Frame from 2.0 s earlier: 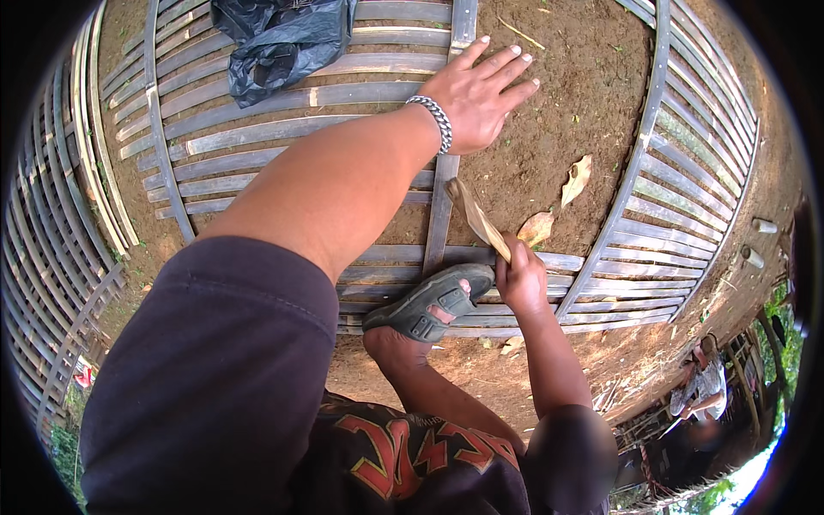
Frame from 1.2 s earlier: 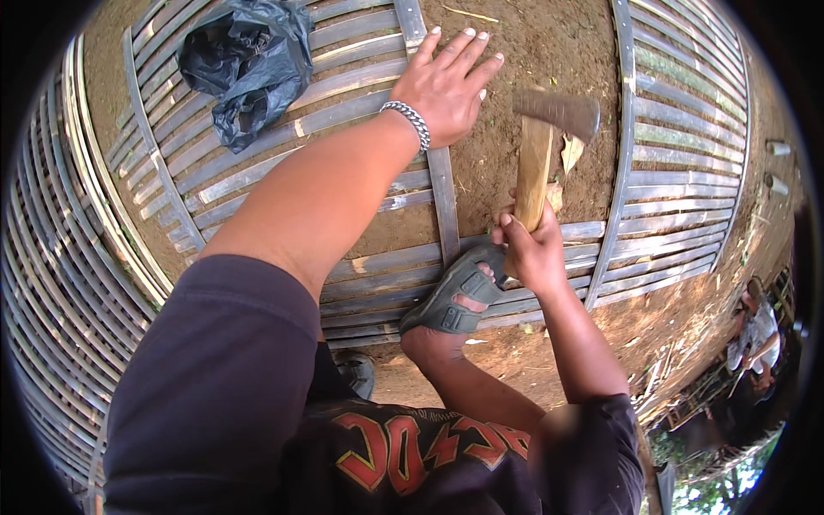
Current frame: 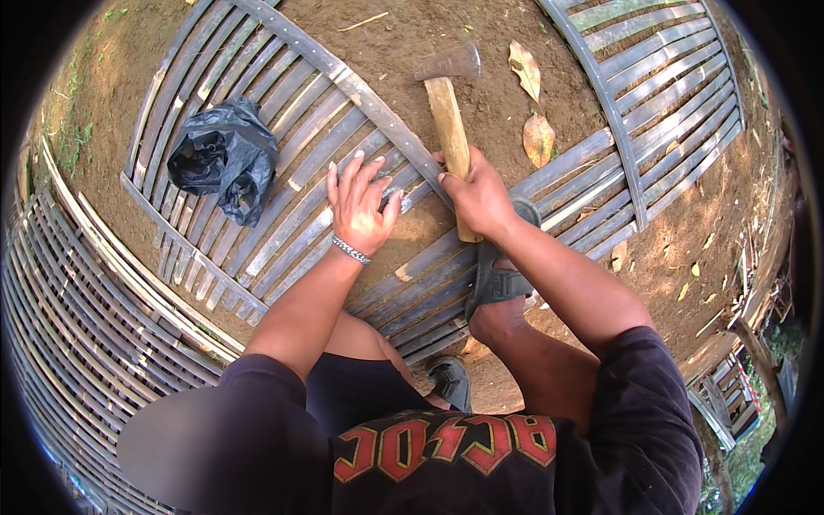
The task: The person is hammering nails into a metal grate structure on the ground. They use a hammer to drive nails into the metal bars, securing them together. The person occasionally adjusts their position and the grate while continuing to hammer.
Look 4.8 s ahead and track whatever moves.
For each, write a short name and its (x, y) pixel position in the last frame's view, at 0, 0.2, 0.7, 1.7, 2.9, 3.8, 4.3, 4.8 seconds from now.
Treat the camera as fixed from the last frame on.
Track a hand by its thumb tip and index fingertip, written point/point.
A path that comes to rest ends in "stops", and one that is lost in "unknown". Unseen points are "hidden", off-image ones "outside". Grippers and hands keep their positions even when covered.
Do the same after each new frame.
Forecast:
wooden-handled hatchet: (447, 122) (449, 122) (449, 121) (481, 115) (509, 169) (495, 172) (532, 196) (502, 181)
left hand: (396, 195)/(388, 183) (396, 195)/(389, 183) (394, 190)/(387, 177) (401, 161)/(402, 128) (429, 96)/(433, 55) stops
right hand: (442, 175)/(444, 157) (442, 177)/(444, 157) (441, 177)/(444, 157) (492, 173)/(486, 150) (546, 188)/(536, 169) (540, 177)/(525, 159) stops

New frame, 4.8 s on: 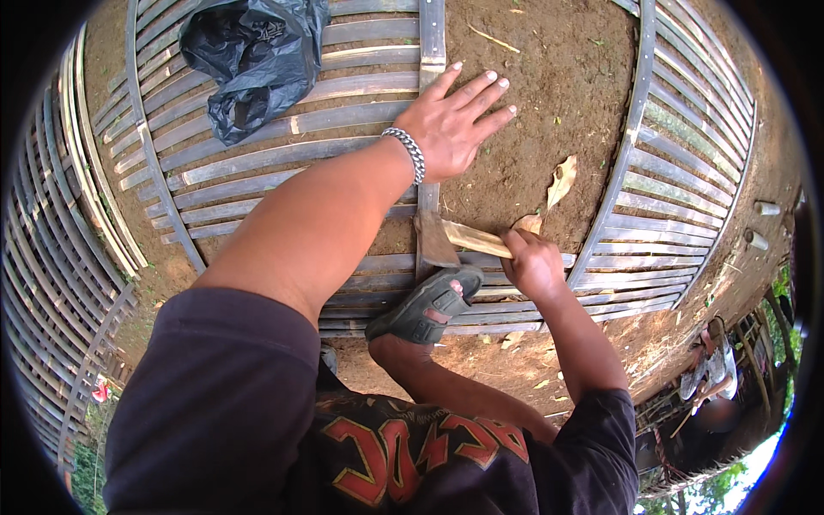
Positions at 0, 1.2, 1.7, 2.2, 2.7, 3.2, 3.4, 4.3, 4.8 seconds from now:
wooden-handled hatchet: (469, 239) (484, 192) (476, 187) (474, 186) (467, 184) (462, 180) (461, 182) (492, 206) (460, 183)
left hand: (475, 138)/(509, 108) (348, 211)/(355, 193) (339, 213)/(348, 201) (336, 213)/(344, 203) (333, 213)/(340, 205) (328, 212)/(338, 205) (330, 213)/(338, 205) (322, 214)/(335, 200) (315, 213)/(328, 203)
right hand: (502, 252)/(503, 240) (438, 212)/(447, 206) (429, 214)/(439, 206) (427, 215)/(436, 206) (421, 219)/(430, 209) (417, 220)/(425, 210) (417, 221)/(426, 210) (437, 216)/(451, 210) (416, 211)/(428, 207)

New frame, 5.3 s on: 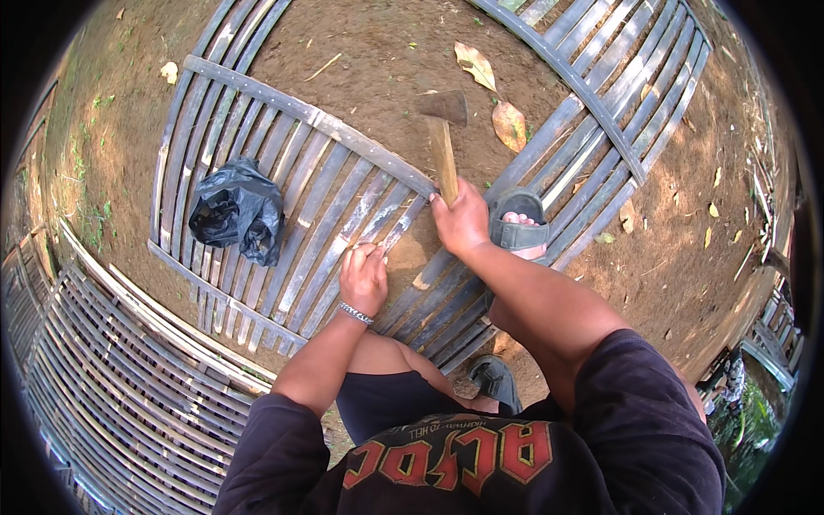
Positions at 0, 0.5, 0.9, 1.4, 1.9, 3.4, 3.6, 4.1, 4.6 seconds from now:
wooden-handled hatchet: (442, 148) (456, 148) (453, 145) (457, 146) (490, 98) (496, 179) (491, 176) (501, 181) (496, 173)
left hand: (381, 261)/(381, 248) (385, 260)/(382, 246) (232, 197)/(231, 198) (240, 187)/(238, 191) (377, 231)/(376, 222) (437, 191)/(432, 190) stops
right hand: (434, 196)/(442, 185) (439, 192)/(451, 182) (437, 187)/(451, 176) (438, 190)/(452, 179) (489, 162)/(495, 141) (528, 186)/(519, 169) (524, 183)/(515, 169) (534, 175)/(519, 163) (536, 167)/(522, 158)

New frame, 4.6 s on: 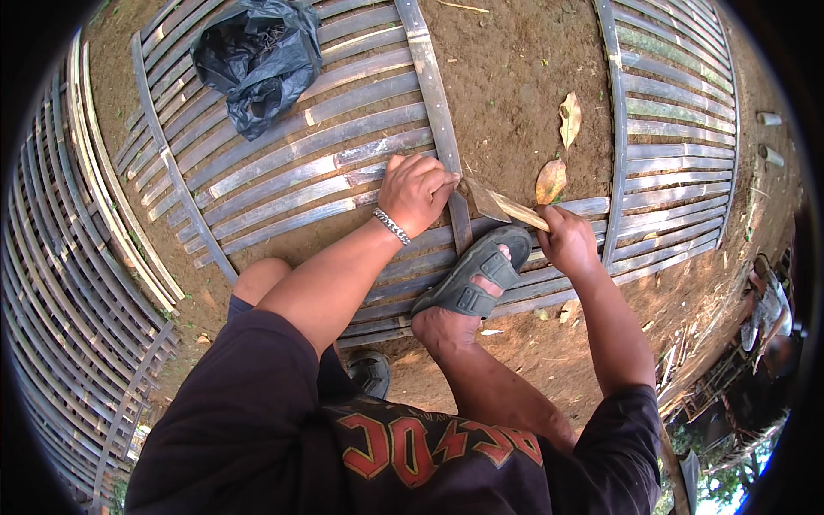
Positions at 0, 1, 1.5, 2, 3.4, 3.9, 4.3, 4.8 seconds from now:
wooden-handled hatchet: (507, 207) (514, 231) (505, 214) (507, 211) (507, 214) (509, 198) (522, 206) (533, 231)
left hand: (450, 185)/(450, 184) (493, 116)/(509, 81) (494, 114)/(510, 78) unknown
right hand: (542, 227)/(539, 213) (542, 236)/(539, 218) (543, 220)/(537, 200) (546, 221)/(540, 201) (549, 211)/(540, 194) (552, 208)/(546, 192) (560, 203)/(553, 187) (562, 232)/(553, 214)

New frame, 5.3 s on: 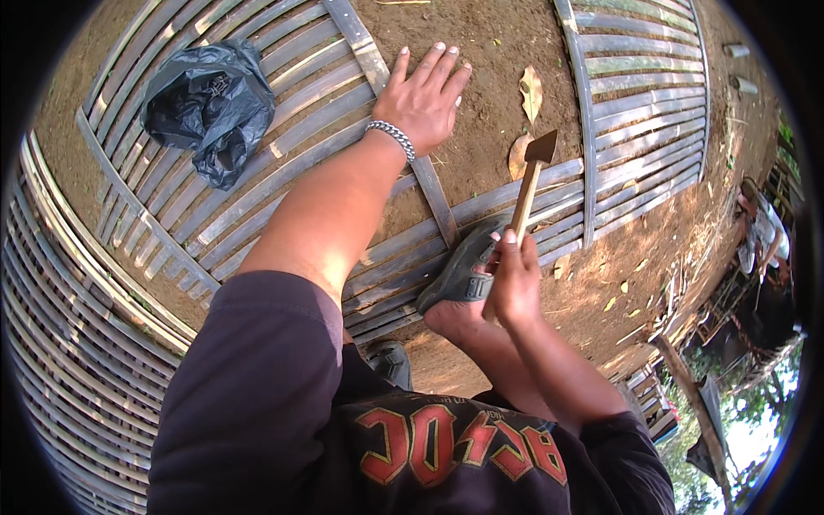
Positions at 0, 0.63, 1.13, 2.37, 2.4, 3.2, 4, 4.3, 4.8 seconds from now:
wooden-handled hatchet: (527, 196) (453, 248) (428, 238) (426, 240) (429, 245) (449, 258) (446, 237) (442, 239) (438, 241)
right hand: (504, 232)/(500, 234) (432, 254)/(428, 260) (414, 253)/(407, 257) (412, 256)/(400, 258) (412, 257)/(401, 259) (455, 277)/(430, 263) (410, 252)/(417, 253) (401, 253)/(408, 255) (397, 258)/(405, 260)

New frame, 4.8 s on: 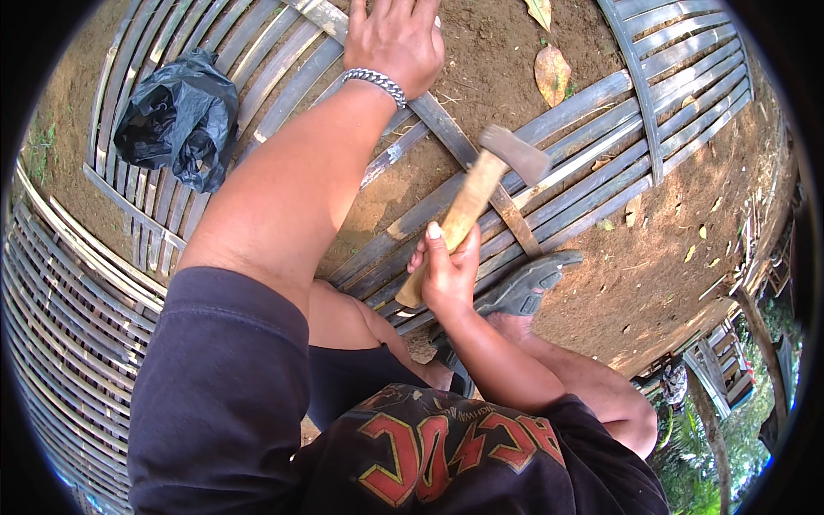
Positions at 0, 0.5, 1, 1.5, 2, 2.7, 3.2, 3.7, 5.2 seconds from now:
wooden-handled hatchet: (475, 196) (474, 192) (491, 188) (517, 163) (513, 150) (534, 154) (521, 142) (526, 141) (587, 409)
right hand: (429, 225)/(441, 225) (426, 220)/(437, 220) (446, 225)/(461, 209) (552, 181)/(542, 162) (551, 166)/(539, 145) (554, 152)/(548, 136) (553, 147)/(547, 136) (553, 148)/(552, 138) (577, 428)/(576, 429)

